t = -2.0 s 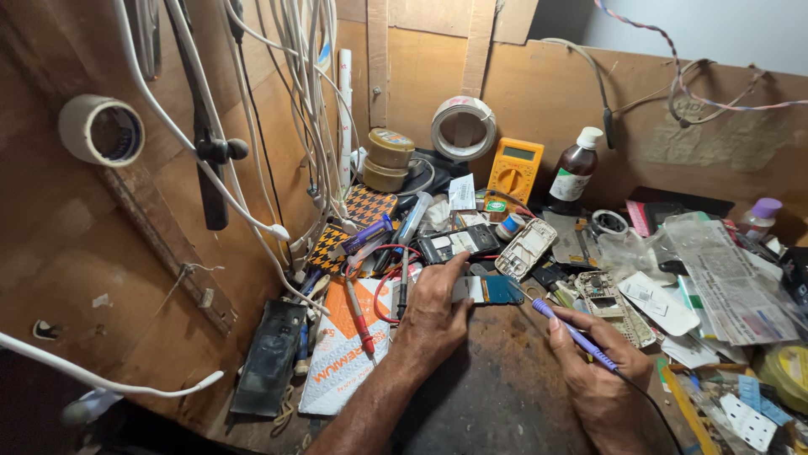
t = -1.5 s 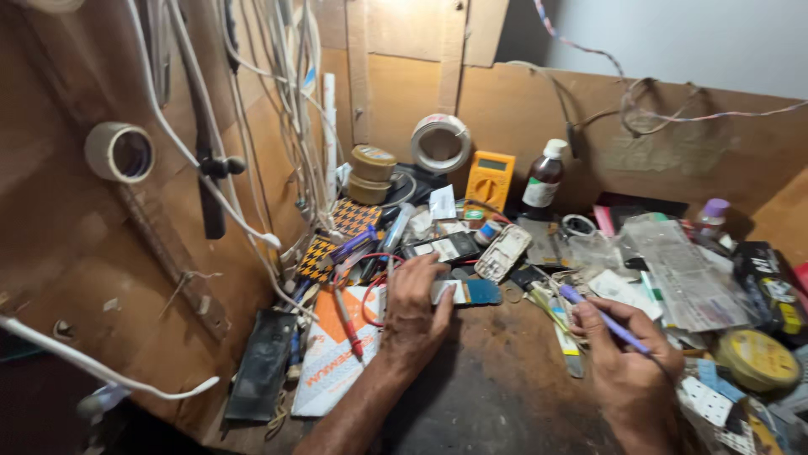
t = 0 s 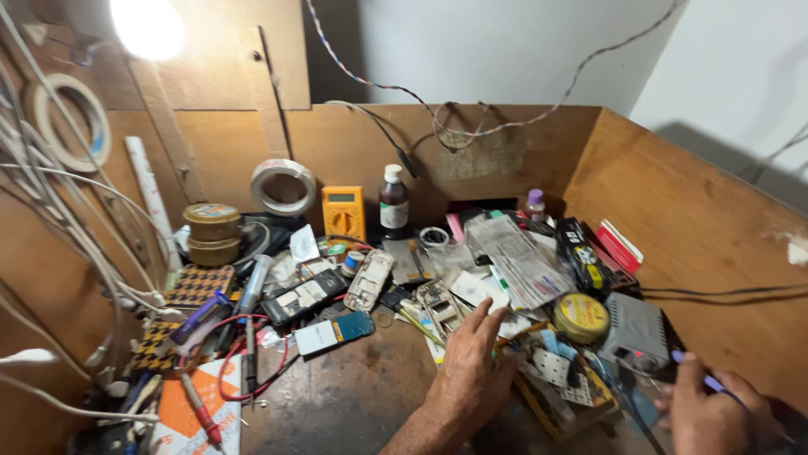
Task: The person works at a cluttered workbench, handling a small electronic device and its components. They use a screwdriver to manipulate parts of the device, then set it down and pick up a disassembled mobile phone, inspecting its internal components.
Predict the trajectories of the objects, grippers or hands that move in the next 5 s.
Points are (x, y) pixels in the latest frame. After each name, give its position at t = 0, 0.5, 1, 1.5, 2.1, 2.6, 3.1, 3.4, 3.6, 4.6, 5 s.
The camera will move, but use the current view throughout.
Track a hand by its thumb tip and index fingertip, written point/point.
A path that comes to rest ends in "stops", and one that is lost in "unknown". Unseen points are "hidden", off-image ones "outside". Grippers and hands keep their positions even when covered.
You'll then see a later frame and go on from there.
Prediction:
purple soldering iron: (710, 380) (686, 376) (686, 376) (686, 376) (686, 376) hidden hidden hidden hidden hidden hidden
clear plastic bag: (452, 259) (452, 259) (452, 259) (472, 231) (423, 264) (359, 391) (361, 397) (344, 426) (360, 410) (384, 432) (364, 406)
left hand: (516, 362)/(502, 308) (498, 355)/(485, 315) (426, 268)/(423, 255) (468, 227)/(467, 207) (410, 223)/(411, 215) (358, 347)/(362, 351) (362, 347)/(359, 361) (336, 392)/(339, 391) (353, 380)/(350, 374) (363, 408)/(364, 397) (345, 393)/(338, 390)
right hand: (693, 367)/(677, 363) (632, 354)/(613, 365) (489, 367)/(491, 370) (469, 354)/(473, 358) (473, 355)/(474, 357) (467, 366)/(466, 374) (463, 364)/(464, 373) stops

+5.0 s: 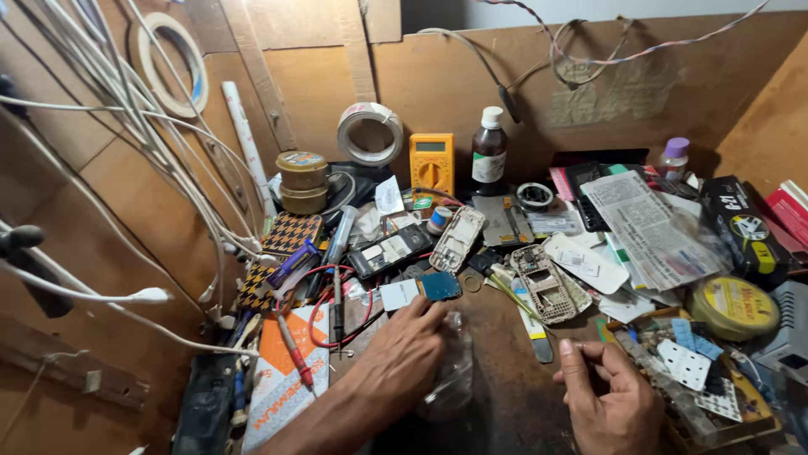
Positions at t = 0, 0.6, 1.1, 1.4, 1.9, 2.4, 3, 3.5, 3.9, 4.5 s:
phone circuit board with screen and keypad: (420, 291) (420, 291) (420, 291) (420, 291) (420, 291) (420, 291) (420, 291) (413, 301) (401, 333) (406, 330)
clear plastic bag: (449, 373) (470, 405) (441, 427) (441, 427) (476, 364) (413, 237) (532, 263) stops
left hand: (430, 357)/(423, 352) (446, 390)/(453, 372) (380, 388)/(418, 347) (386, 429)/(388, 369) (451, 395)/(444, 380) (418, 285)/(414, 279) (436, 235)/(454, 194) (391, 323)/(387, 263) (379, 358)/(368, 287) (408, 332)/(391, 256)

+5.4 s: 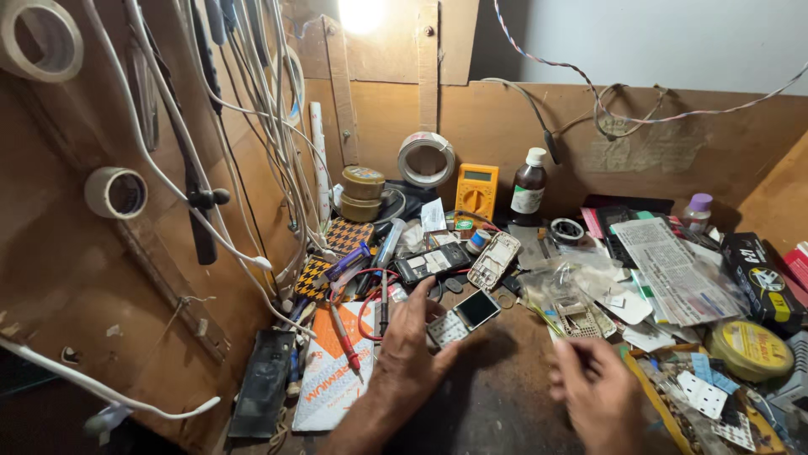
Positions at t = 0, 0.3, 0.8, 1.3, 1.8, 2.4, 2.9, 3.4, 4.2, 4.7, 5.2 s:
phone circuit board with screen and keypad: (462, 318) (469, 320) (478, 322) (480, 326) (482, 330) (479, 335) (482, 334) (480, 334) (485, 332) (484, 329) (484, 324)
left hand: (457, 343)/(427, 277) (469, 346)/(433, 282) (461, 295)/(466, 292) (478, 301)/(476, 303) (472, 304)/(477, 305) (473, 305)/(473, 309) (473, 306)/(475, 310) (473, 308)/(475, 308) (471, 310)/(471, 309) (466, 307)/(469, 305) (465, 304)/(465, 295)
right hand: (560, 344)/(557, 344) (504, 303)/(499, 305) (503, 304)/(503, 299) (500, 304)/(502, 299) (497, 304)/(495, 302) (496, 308)/(496, 306) (497, 307)/(495, 307) (497, 306)/(495, 304) (504, 302)/(492, 301) (505, 303)/(489, 304) (499, 306)/(491, 300)

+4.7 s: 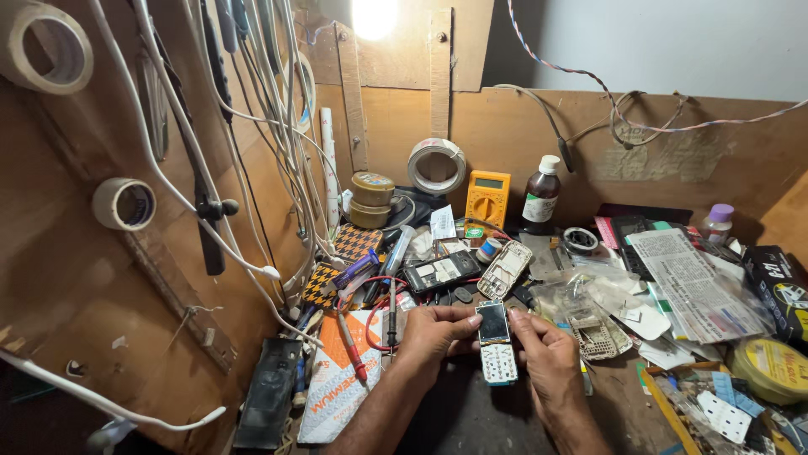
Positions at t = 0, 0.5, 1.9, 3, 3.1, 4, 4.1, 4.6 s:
phone circuit board with screen and keypad: (496, 344) (497, 338) (563, 367) (644, 377) (643, 378) (627, 377) (622, 378) (614, 378)
beige phone inner frame with keypad grid: (595, 331) (595, 331) (595, 331) (595, 331) (595, 331) (498, 286) (472, 306) (437, 294)
left hand: (477, 318)/(480, 315) (477, 315)/(476, 305) (516, 290)/(506, 278) (606, 279)/(581, 272) (614, 308)/(575, 283) (509, 262)/(514, 270) (480, 271)/(493, 279) (456, 315)/(446, 292)
right hand: (518, 315)/(501, 315) (512, 319)/(503, 311) (568, 343)/(553, 336) (671, 367)/(651, 362) (670, 367)/(650, 366) (652, 360)/(629, 352) (649, 360)/(625, 350) (639, 358)/(617, 347)

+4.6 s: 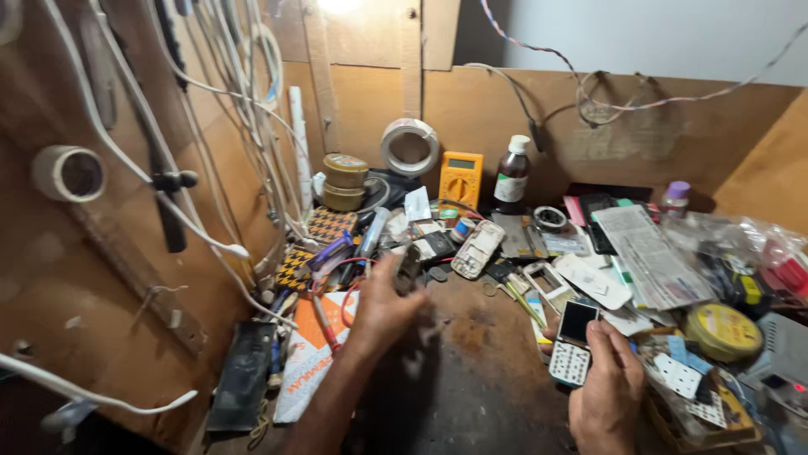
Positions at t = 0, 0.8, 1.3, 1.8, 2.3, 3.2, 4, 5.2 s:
phone circuit board with screen and keypad: (573, 343) (571, 340) (573, 340) (563, 339) (513, 356) (511, 357) (522, 361) (522, 361)
beige phone inner frame with keypad grid: (407, 270) (497, 260) (422, 269) (437, 284) (438, 286) stops
left hand: (425, 290)/(415, 269) (499, 292)/(490, 264) (402, 246)/(432, 248) (419, 262)/(450, 263) (420, 264)/(447, 260) (421, 265)/(451, 266) (423, 264)/(451, 264) (431, 263)/(455, 259)
right hand: (596, 322)/(576, 314) (592, 321)/(574, 314) (600, 322)/(575, 313) (575, 322)/(563, 310) (517, 335)/(521, 322) (517, 336)/(520, 327) (533, 317)/(537, 309) (500, 268)/(501, 270)

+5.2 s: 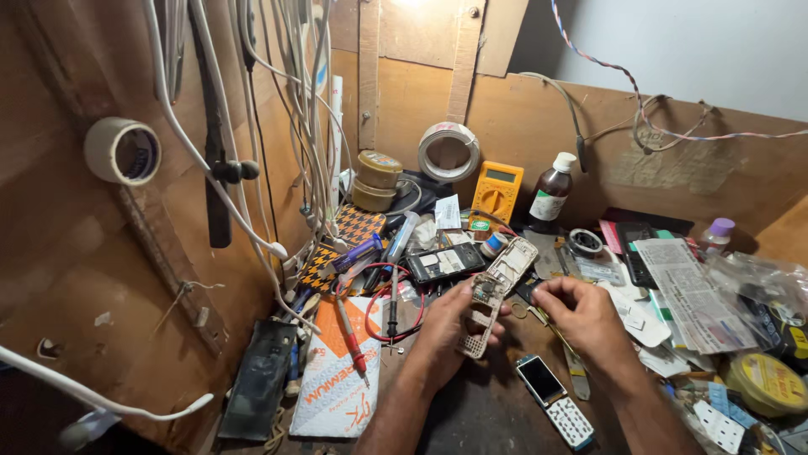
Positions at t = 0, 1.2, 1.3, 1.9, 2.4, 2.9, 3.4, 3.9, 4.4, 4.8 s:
right hand: (538, 296)/(537, 298) (500, 279)/(501, 281) (500, 278)/(502, 281) (501, 278)/(496, 271) (498, 284)/(499, 275) (508, 284)/(512, 280) (515, 272)/(511, 270) (498, 270)/(497, 274) stops

